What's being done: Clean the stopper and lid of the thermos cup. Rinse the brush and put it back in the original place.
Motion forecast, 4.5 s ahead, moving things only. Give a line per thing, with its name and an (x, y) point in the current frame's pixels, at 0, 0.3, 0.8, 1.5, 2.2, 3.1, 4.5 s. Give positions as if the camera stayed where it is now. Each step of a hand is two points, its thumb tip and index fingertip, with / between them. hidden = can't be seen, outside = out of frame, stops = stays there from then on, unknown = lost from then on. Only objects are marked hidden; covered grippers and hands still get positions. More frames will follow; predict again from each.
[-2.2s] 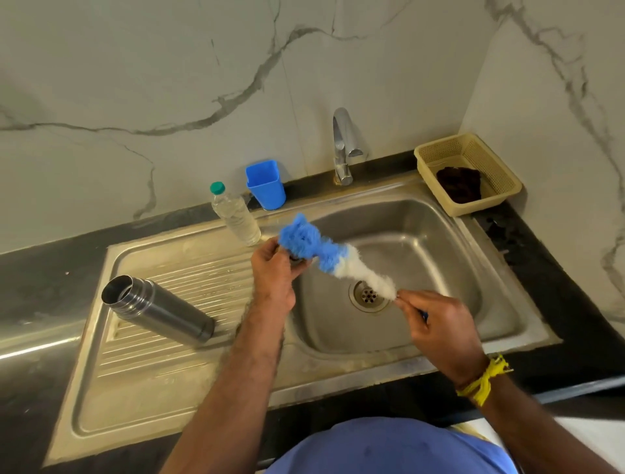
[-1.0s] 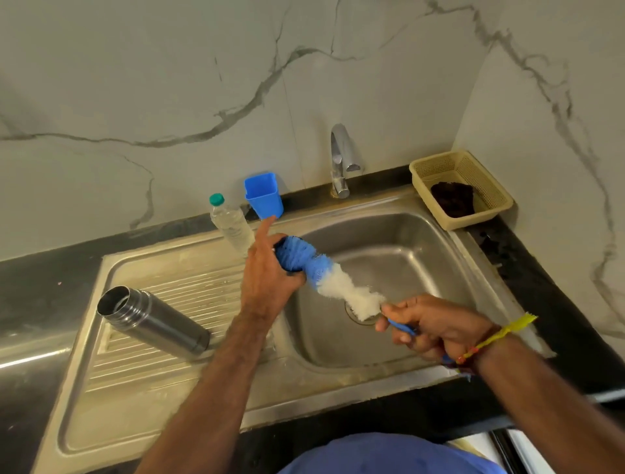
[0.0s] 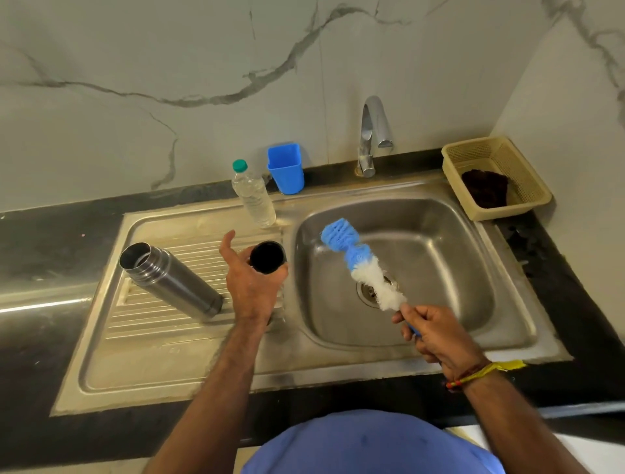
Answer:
blue and white bottle brush: (371, 275) (373, 276) (375, 268) (415, 239) (392, 242) (390, 239) (403, 249)
steel cup-shaped thermos lid with black interior: (267, 258) (253, 265) (250, 268) stops
left hand: (288, 264)/(235, 234) (271, 271)/(225, 243) (273, 270)/(228, 244) (374, 163)/(364, 176) (351, 186)/(348, 190) (313, 293)/(310, 276) (308, 290)/(303, 273)
right hand: (402, 304)/(394, 322) (396, 312)/(384, 311) (399, 308)/(393, 304) (425, 275)/(422, 275) (404, 273)/(395, 276) (403, 270)/(401, 273) (416, 283)/(407, 282)

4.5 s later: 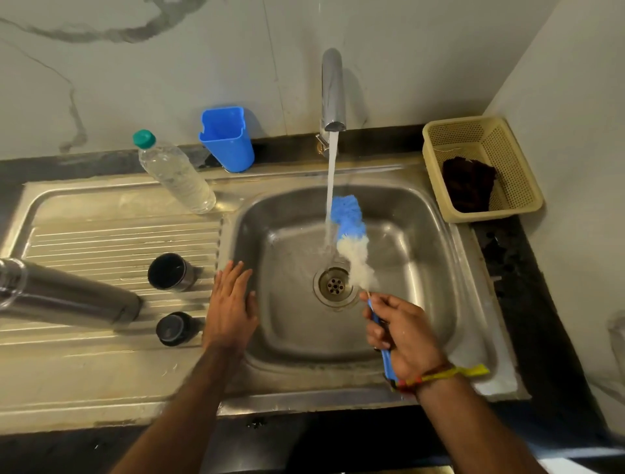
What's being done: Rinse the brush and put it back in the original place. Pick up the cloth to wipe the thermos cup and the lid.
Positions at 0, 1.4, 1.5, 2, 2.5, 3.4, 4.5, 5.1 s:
blue and white bottle brush: (356, 259) (314, 264) (298, 256) (169, 47) (211, 78) (215, 74) stops
dark checked cloth: (469, 184) (469, 184) (469, 184) (469, 184) (469, 184) (469, 184) (457, 182) (481, 170)
left hand: (248, 293)/(245, 272) (234, 298)/(227, 270) (237, 307)/(230, 275) (239, 302)/(222, 269) (246, 323)/(234, 279) (239, 312)/(239, 282) (319, 333)/(310, 312) (307, 327)/(303, 311)
right hand: (369, 301)/(358, 299) (329, 282)/(316, 268) (306, 261)/(306, 245) (194, 6)/(186, 12) (204, 42)/(211, 47) (290, 261)/(293, 246) (457, 175)/(463, 176) (475, 146)/(495, 146)

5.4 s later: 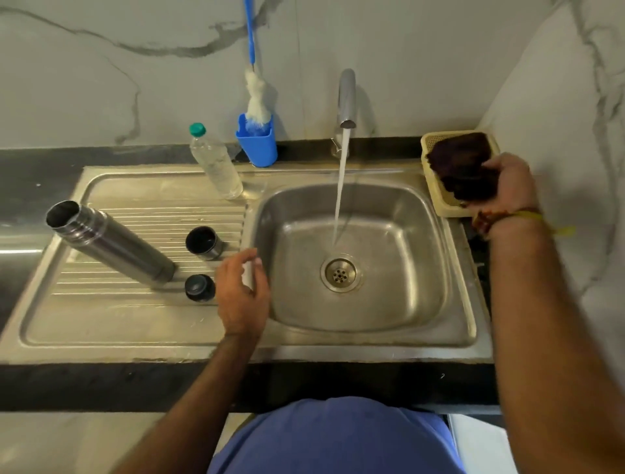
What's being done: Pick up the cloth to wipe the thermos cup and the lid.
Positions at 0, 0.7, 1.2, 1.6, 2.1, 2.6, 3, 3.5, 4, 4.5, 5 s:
dark checked cloth: (463, 166) (315, 274) (298, 277) (305, 270) (328, 259) (363, 263) (381, 264) (375, 257) (429, 218) (406, 213) (397, 218)
stainless steel thermos body: (111, 244) (111, 244) (111, 244) (116, 239) (132, 223) (231, 229) (277, 254) (285, 259) (277, 191) (302, 139) (318, 127)
left hand: (257, 263)/(255, 254) (155, 288)/(136, 298) (164, 261)/(94, 251) (150, 255)/(99, 245) (163, 242)/(118, 225) (257, 250)/(229, 230) (282, 256)/(286, 251) (283, 255)/(291, 248) (283, 180)/(295, 186) (297, 117)/(323, 136) (318, 110)/(341, 129)
right hand: (478, 163)/(462, 159) (308, 271)/(308, 265) (295, 258)/(293, 262) (302, 250)/(302, 255) (328, 241)/(327, 240) (375, 244)/(368, 244) (395, 245)/(387, 245) (379, 239)/(380, 241) (435, 199)/(441, 199) (414, 194)/(416, 193) (405, 199)/(409, 200)

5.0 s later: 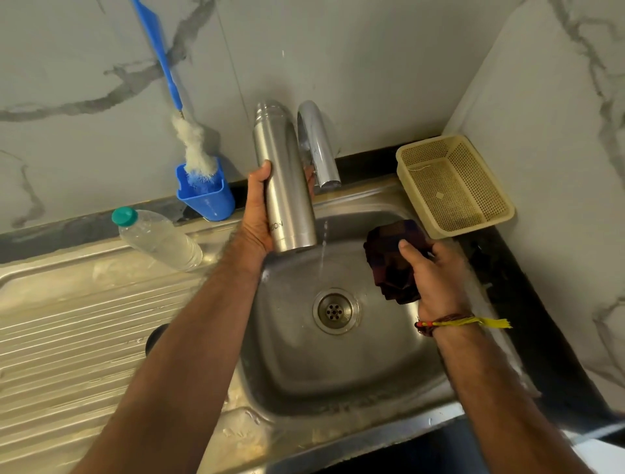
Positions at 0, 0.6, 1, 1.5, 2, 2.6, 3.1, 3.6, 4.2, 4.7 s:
dark checked cloth: (395, 259) (379, 303) (319, 286) (325, 293) (326, 319) (306, 329) (303, 376) (319, 386) (297, 352) (286, 301)
stainless steel thermos body: (284, 179) (306, 328) (322, 391) (321, 396) (315, 383) (299, 340) (281, 334) (265, 328) (282, 367) (291, 399)
left hand: (283, 163)/(312, 174) (316, 325)/(328, 306) (331, 361)/(334, 347) (313, 369)/(328, 342) (295, 359)/(323, 331) (274, 332)/(310, 311) (249, 322)/(299, 310) (267, 327)/(269, 300) (279, 371)/(266, 329) (274, 376)/(296, 351)
right hand: (403, 241)/(406, 238) (379, 289)/(390, 270) (328, 330)/(306, 286) (344, 330)/(316, 287) (349, 354)/(320, 310) (334, 374)/(295, 346) (341, 407)/(300, 384) (351, 401)/(323, 373) (329, 380)/(303, 347) (319, 325)/(292, 289)

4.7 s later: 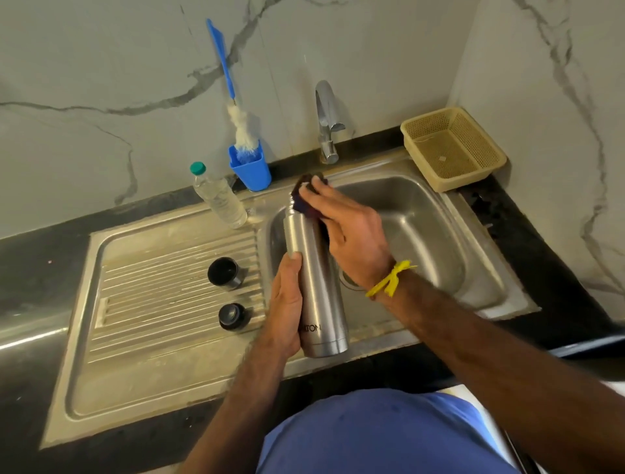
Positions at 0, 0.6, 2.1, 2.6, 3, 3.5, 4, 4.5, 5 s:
dark checked cloth: (307, 195) (305, 254) (327, 243) (323, 211) (312, 261) (314, 275) (319, 255) (312, 238) (304, 197)
stainless steel thermos body: (313, 276) (299, 259) (310, 271) (315, 283) (298, 259) (289, 234) (299, 243) (308, 266) (312, 277)
left hand: (300, 250)/(318, 252) (278, 238)/(306, 239) (307, 251)/(315, 245) (307, 258)/(318, 254) (285, 232)/(310, 238) (287, 207)/(293, 214) (294, 218)/(297, 223) (290, 239)/(306, 240) (307, 251)/(317, 250)
right hand: (331, 215)/(310, 186) (336, 272)/(306, 254) (353, 264)/(332, 234) (344, 227)/(329, 195) (342, 278)/(313, 259) (344, 292)/(312, 278) (347, 271)/(323, 250) (338, 257)/(314, 233) (329, 218)/(308, 191)

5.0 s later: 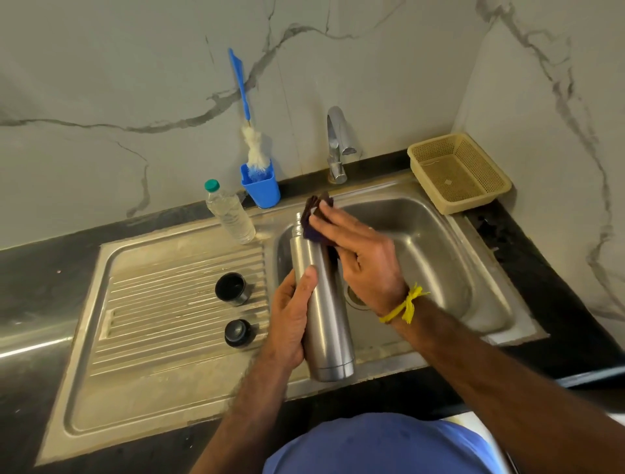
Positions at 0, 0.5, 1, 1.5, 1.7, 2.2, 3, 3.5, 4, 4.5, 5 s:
dark checked cloth: (316, 218) (323, 270) (337, 291) (339, 257) (331, 254) (322, 224) (329, 307) (329, 272) (315, 227) (313, 265) (318, 285)
stainless steel thermos body: (321, 296) (315, 278) (296, 249) (319, 272) (321, 283) (314, 297) (295, 254) (308, 273) (323, 301) (312, 291) (300, 262)
left hand: (317, 270)/(326, 269) (297, 251)/(318, 252) (299, 222)/(298, 229) (313, 244)/(310, 248) (306, 253)/(315, 257) (312, 264)/(322, 268) (278, 224)/(292, 227) (305, 239)/(317, 248) (303, 263)/(326, 266) (288, 251)/(312, 253) (272, 221)/(294, 230)
right hand: (340, 239)/(321, 212) (350, 288)/(327, 270) (360, 308)/(339, 290) (359, 274)/(344, 244) (357, 271)/(336, 246) (346, 240)/(328, 213) (359, 322)/(327, 311) (353, 284)/(331, 264) (339, 246)/(319, 219) (340, 282)/(318, 258) (346, 304)/(319, 287)

